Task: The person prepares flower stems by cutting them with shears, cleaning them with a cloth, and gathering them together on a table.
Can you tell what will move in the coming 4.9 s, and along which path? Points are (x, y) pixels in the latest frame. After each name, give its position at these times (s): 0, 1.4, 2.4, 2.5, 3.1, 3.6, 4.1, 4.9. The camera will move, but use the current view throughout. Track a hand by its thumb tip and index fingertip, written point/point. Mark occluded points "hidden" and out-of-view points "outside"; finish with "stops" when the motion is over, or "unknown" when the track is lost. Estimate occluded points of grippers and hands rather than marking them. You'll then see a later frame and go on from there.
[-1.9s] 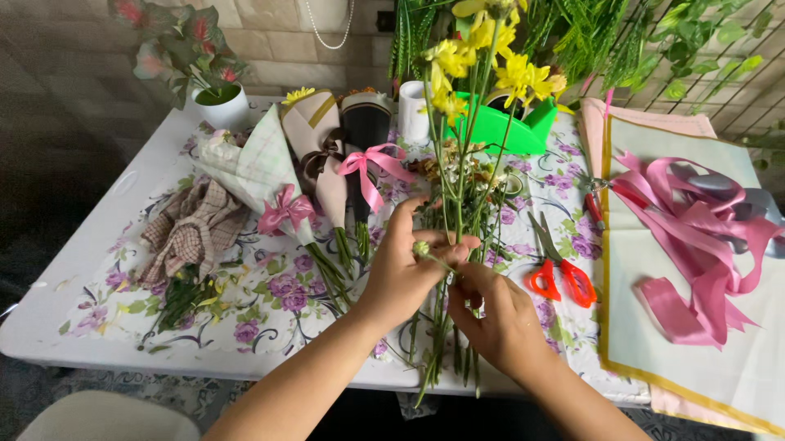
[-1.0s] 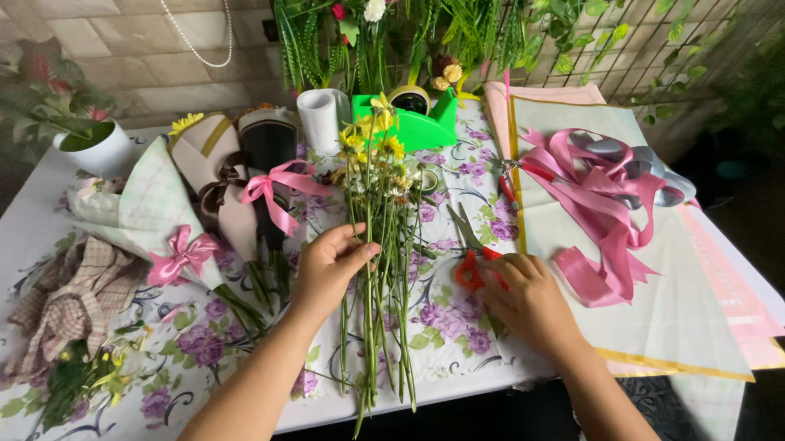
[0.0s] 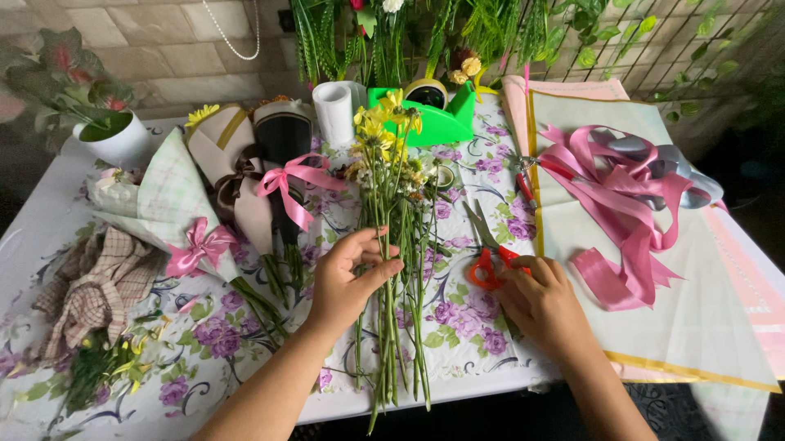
yellow flower stem: (384, 227) (379, 226) (379, 224) (379, 225) (384, 225) (393, 232) (400, 238) (401, 240)
red-handled pruning shears: (529, 169) (529, 169) (528, 174) (530, 164) (508, 188) (470, 225) (452, 236) (452, 229)
left hand: (399, 270)/(386, 236) (395, 265)/(383, 235) (395, 260)/(378, 230) (395, 262)/(380, 230) (400, 268)/(386, 235) (410, 276)/(399, 241) (417, 283)/(405, 250) (416, 282)/(406, 251)
right hand: (498, 297)/(499, 272) (514, 295)/(510, 274) (513, 200)/(564, 171) (523, 200)/(565, 169) (494, 232)/(527, 168) (477, 272)/(475, 197) (466, 285)/(457, 212) (462, 265)/(472, 200)

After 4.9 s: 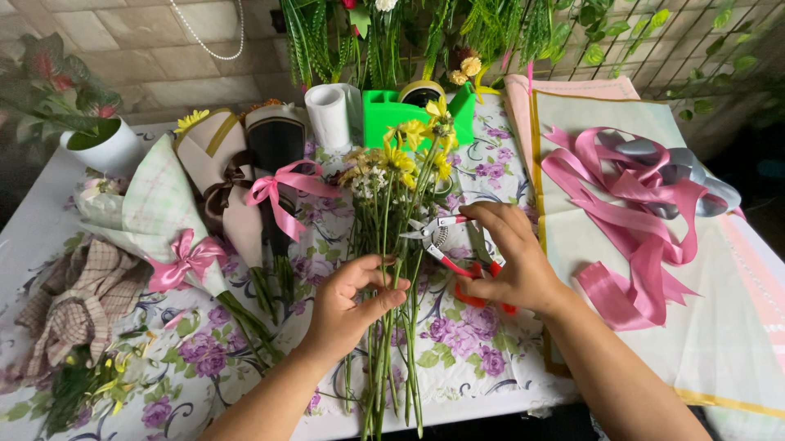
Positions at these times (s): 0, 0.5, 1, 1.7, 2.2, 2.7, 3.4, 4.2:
yellow flower stem: (396, 245) (393, 247) (395, 252) (395, 254) (396, 252) (391, 251) (422, 268) (422, 268)
red-handled pruning shears: (444, 240) (436, 249) (435, 252) (435, 255) (434, 254) (513, 215) stops
plaid cloth: (81, 300) (81, 300) (81, 300) (81, 300) (81, 300) (81, 300) (73, 286) hidden
left hand: (405, 297)/(395, 263) (405, 298)/(394, 257) (408, 300)/(397, 261) (410, 303)/(398, 264) (407, 299)/(397, 261) (392, 279)/(377, 249) (134, 286)/(94, 300) unknown
right hand: (456, 277)/(465, 209) (452, 282)/(452, 215) (455, 286)/(454, 228) (458, 285)/(454, 239) (458, 286)/(455, 240) (506, 247)/(519, 190) (502, 241)/(531, 203) (511, 212)/(526, 174)

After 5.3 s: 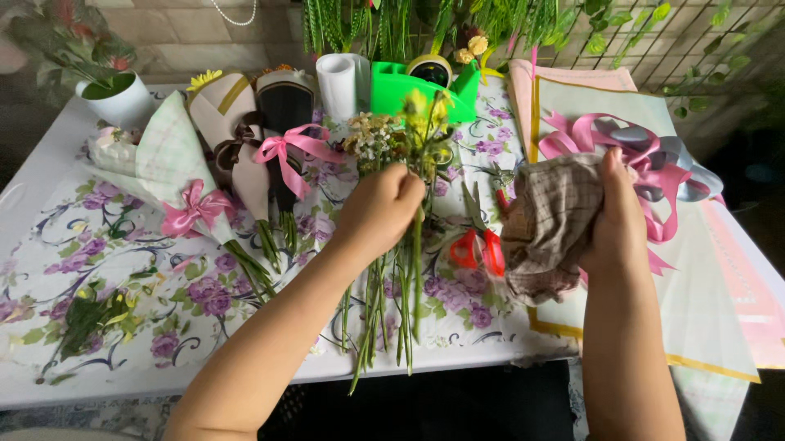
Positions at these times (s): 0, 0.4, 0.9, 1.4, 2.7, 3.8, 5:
yellow flower stem: (421, 202) (375, 127) (390, 150) (319, 136) (381, 157) (300, 150) (305, 141)
orange-handled scissors: (477, 234) (477, 234) (477, 234) (477, 234) (477, 234) (477, 234) (505, 171)
plaid cloth: (552, 223) (427, 226) (413, 255) (424, 282) (429, 272) (572, 223) (541, 209)
left hand: (416, 189)/(409, 211) (377, 143)/(380, 129) (396, 166)/(394, 150) (323, 137)/(325, 129) (383, 162)/(390, 158) (300, 142)/(307, 140) (307, 142)/(314, 134)
right hand: (608, 154)/(575, 167) (444, 201)/(427, 179) (405, 225)/(396, 242) (415, 255)/(414, 270) (393, 221)/(382, 233) (526, 215)/(556, 217) (488, 207)/(537, 174)

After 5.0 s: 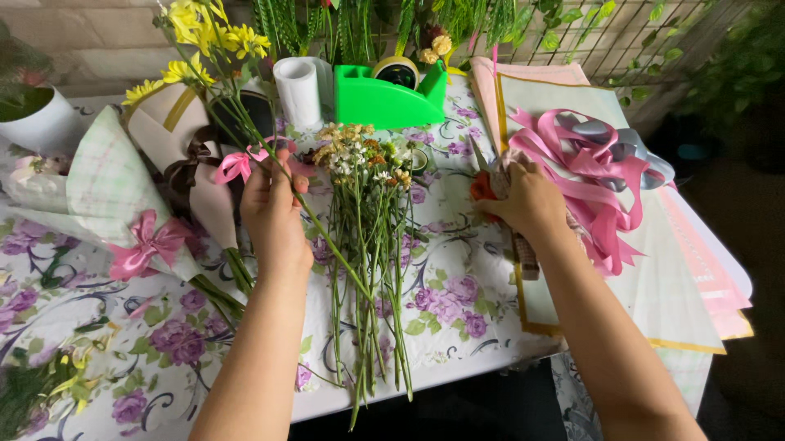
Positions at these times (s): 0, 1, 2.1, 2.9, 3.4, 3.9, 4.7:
yellow flower stem: (272, 159) (316, 179) (407, 169) (488, 226) stops
plaid cloth: (525, 214) (464, 237) (471, 386) (520, 338) (522, 332) (519, 336) (469, 360)
white flower stem: (356, 233) (356, 233) (356, 233) (356, 233) (353, 249) (348, 245) (453, 235)
left hand: (279, 163)/(284, 153) (317, 171)/(328, 159) (389, 150)/(397, 152) (429, 238)/(397, 269) (357, 255)/(357, 279) (354, 249)/(342, 275) (475, 264)/(457, 289)
right hand: (470, 213)/(512, 176) (426, 199)/(450, 193) (475, 378)/(458, 372) (528, 303)/(505, 278) (537, 300)/(515, 282) (538, 297)/(518, 284) (462, 312)/(446, 284)

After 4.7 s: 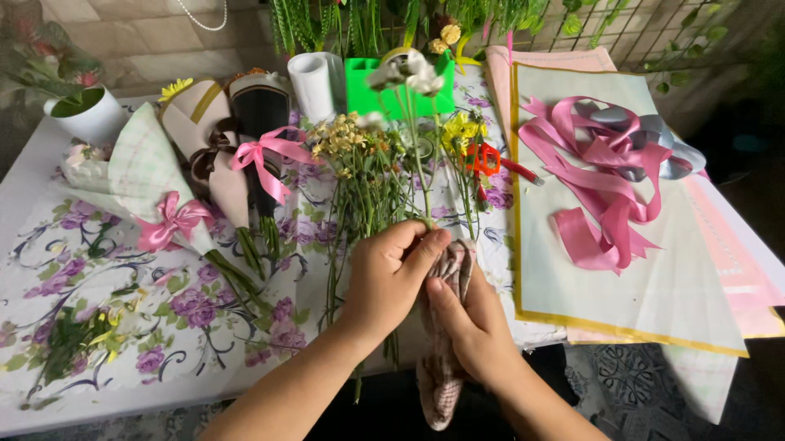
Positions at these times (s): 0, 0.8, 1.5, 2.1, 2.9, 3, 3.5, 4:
plaid cloth: (444, 331) (533, 364) (539, 346) (518, 343) (499, 283) (468, 281) (432, 241) (375, 324)
white flower stem: (426, 208) (462, 197) (444, 216) stops
cream flower stem: (341, 208) (341, 208) (341, 208) (303, 217) (378, 223) (388, 223) (338, 197) (343, 176)
left hand: (444, 235)/(431, 260) (459, 180)/(453, 209) (392, 235)/(349, 255) (321, 214)/(323, 230) (397, 275)/(387, 264) (404, 280)/(390, 270) (353, 218)/(363, 226) (352, 185)/(352, 211)
right hand: (438, 284)/(428, 259) (539, 382)/(512, 357) (547, 336)/(534, 322) (517, 331)/(503, 304) (463, 227)/(488, 203) (440, 219)/(453, 187) (480, 157)/(448, 163) (371, 284)/(361, 258)

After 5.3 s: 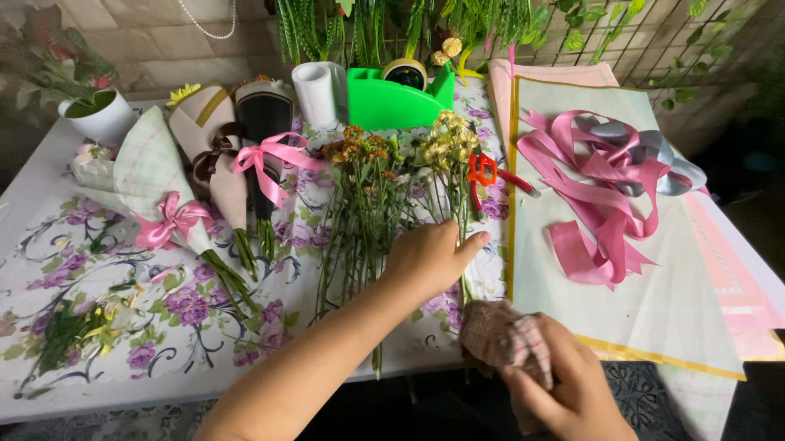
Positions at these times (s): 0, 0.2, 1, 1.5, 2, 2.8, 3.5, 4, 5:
plaid cloth: (505, 343) (468, 351) (459, 333) (455, 321) (406, 329) (375, 327) (433, 294) (382, 333) (496, 317)
cream flower stem: (459, 214) (439, 215) stops
rust-orange flower stem: (337, 239) (337, 239) (302, 250) (234, 273) (265, 281) (265, 254) (272, 204) (303, 206) (431, 236)
left hand: (484, 233)/(446, 257) (438, 242)/(410, 255) (327, 251)/(323, 238) (271, 275)/(280, 263) (289, 263)/(323, 257) (306, 244)/(307, 252) (300, 172)/(315, 185) (353, 201)/(371, 218) (454, 232)/(424, 228)
right hand: (517, 359)/(519, 315) (445, 376)/(434, 328) (444, 348)/(441, 309) (439, 332)/(444, 311) (388, 333)/(386, 298) (359, 347)/(334, 317) (423, 273)/(428, 227) (383, 291)/(376, 261) (488, 334)/(499, 319)

